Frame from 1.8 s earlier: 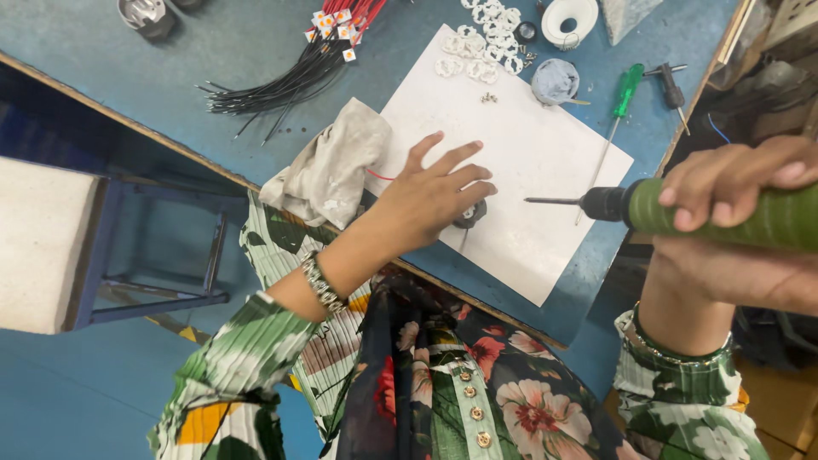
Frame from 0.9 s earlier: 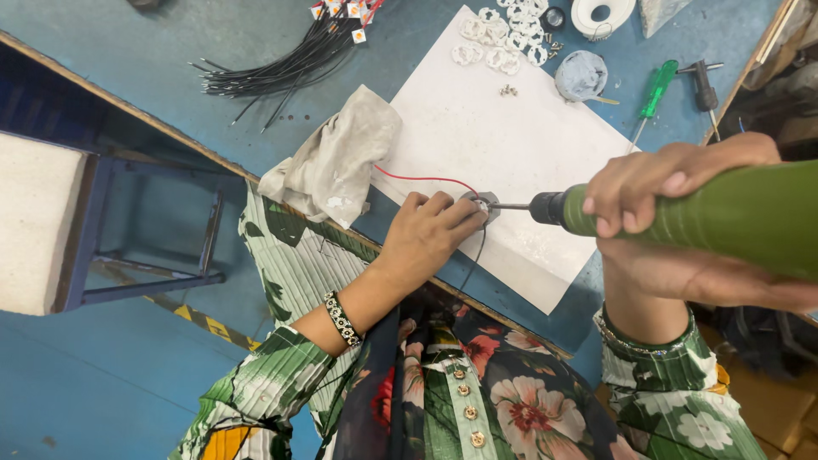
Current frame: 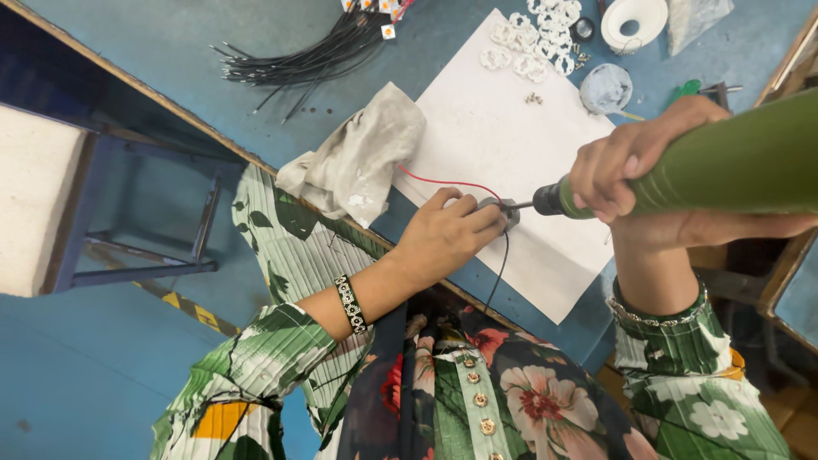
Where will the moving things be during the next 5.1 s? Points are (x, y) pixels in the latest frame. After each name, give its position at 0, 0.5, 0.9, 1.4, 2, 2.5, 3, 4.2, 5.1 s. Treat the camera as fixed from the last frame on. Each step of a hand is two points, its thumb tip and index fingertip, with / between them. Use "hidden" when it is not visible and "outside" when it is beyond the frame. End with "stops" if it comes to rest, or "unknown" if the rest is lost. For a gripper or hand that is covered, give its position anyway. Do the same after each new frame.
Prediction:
green electric screwdriver: (697, 169) (714, 164) (763, 257) (731, 255) (719, 261) (708, 248) (697, 267) (738, 254) (652, 79)
grey LED housing with red and black wires: (498, 213) (497, 203) (495, 210) (503, 228) (507, 233) (505, 233) (513, 241) (512, 227) (489, 250)
left hand: (484, 231)/(499, 218) (479, 221)/(498, 206) (485, 232)/(514, 195) (510, 260)/(512, 214) (484, 256)/(511, 224) (491, 255)/(516, 210) (508, 268)/(523, 221) (501, 254)/(519, 199) (450, 292)/(447, 250)
right hand: outside/(648, 174) outside/(666, 156) outside/(760, 230) outside/(694, 244) outside/(688, 245) outside/(689, 236) (817, 355)/(706, 262) outside/(747, 226) (481, 263)/(503, 221)

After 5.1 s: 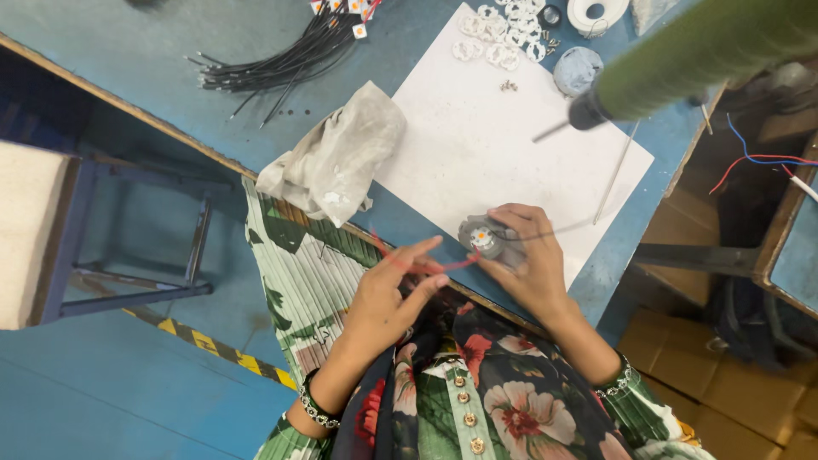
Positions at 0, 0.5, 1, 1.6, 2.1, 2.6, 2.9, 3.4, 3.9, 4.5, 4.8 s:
grey LED housing with red and black wires: (483, 239) (483, 266) (478, 278) (456, 251) (452, 239) (448, 240) (449, 232) (456, 227) (457, 219) (440, 204) (443, 205)
left hand: (446, 280)/(441, 240) (460, 313)/(460, 280) (457, 316)/(458, 282) (461, 265)/(462, 217) (432, 267)/(440, 214) (441, 207)/(438, 183) (435, 195)/(446, 186) (420, 207)/(431, 207) (455, 248)/(437, 195) (443, 228)/(423, 178) (445, 228)/(428, 180)
right hand: (476, 252)/(495, 209) (475, 288)/(487, 235) (472, 303)/(485, 247) (469, 270)/(459, 228) (467, 256)/(447, 213) (471, 247)/(450, 212) (470, 249)/(454, 200) (451, 251)/(461, 200) (495, 224)/(509, 158) (475, 175)/(478, 174) (493, 199)/(494, 194)

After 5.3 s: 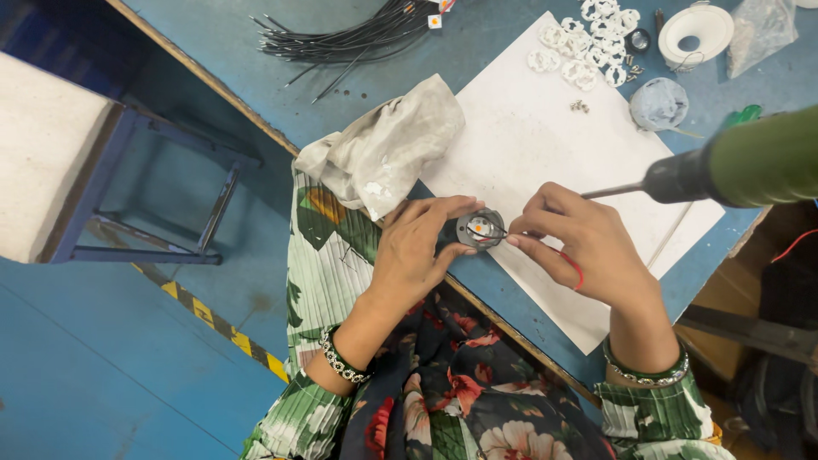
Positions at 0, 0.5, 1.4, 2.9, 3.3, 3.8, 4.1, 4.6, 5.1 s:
grey LED housing with red and black wires: (481, 229) (483, 230) (486, 232) (543, 264) (532, 263) (532, 264) (542, 265) (534, 264) (537, 282)
left hand: (473, 250)/(469, 199) (473, 251)/(476, 204) (477, 253)/(483, 207) (504, 265)/(514, 232) (472, 246)/(473, 241) (496, 276)/(504, 245) (528, 258)/(527, 250) (497, 253)/(496, 237) (473, 272)/(479, 274)
right hand: (511, 243)/(514, 233) (518, 240)/(518, 232) (507, 250)/(509, 240) (530, 313)/(578, 233) (513, 283)/(546, 238) (514, 285)/(554, 241) (510, 284)/(545, 240) (511, 285)/(544, 239) (511, 296)/(541, 256)

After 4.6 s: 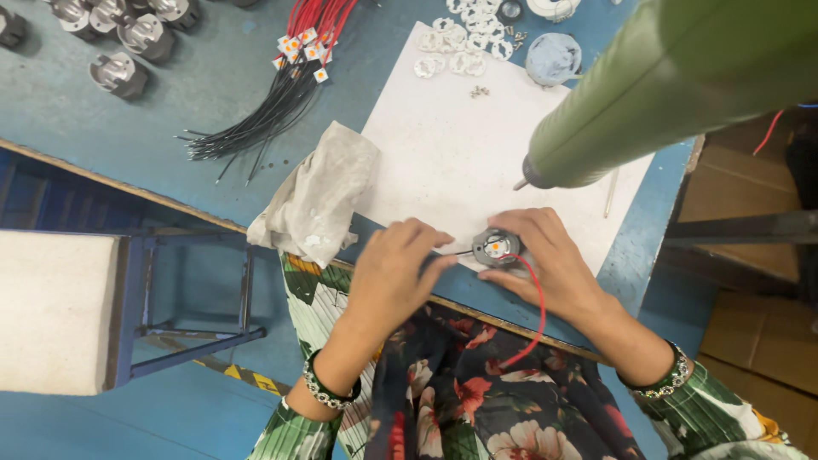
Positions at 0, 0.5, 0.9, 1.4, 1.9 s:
grey LED housing with red and black wires: (496, 248) (499, 266) (499, 265) (480, 250) (500, 252)
left hand: (452, 254)/(447, 239) (441, 278)/(446, 278) (405, 296)/(406, 290) (400, 266)/(388, 230) (502, 277)/(490, 232)
right hand: (488, 273)/(496, 220) (487, 285)/(495, 240) (490, 285)/(495, 241) (504, 272)/(516, 242) (555, 252)/(552, 255)

